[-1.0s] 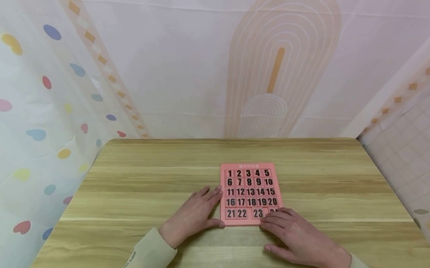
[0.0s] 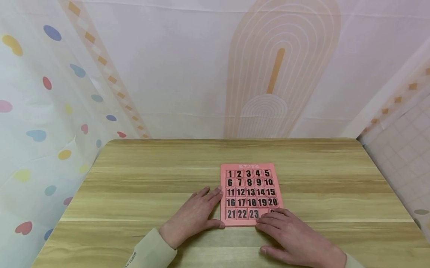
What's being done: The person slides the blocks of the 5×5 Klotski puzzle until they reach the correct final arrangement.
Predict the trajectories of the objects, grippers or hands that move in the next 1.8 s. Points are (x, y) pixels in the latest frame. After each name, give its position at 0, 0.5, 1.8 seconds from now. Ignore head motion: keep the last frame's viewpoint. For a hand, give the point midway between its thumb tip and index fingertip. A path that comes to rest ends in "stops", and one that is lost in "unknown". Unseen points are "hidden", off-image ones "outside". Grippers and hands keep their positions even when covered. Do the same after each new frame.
right hand: (247, 235) (248, 234) (267, 231)

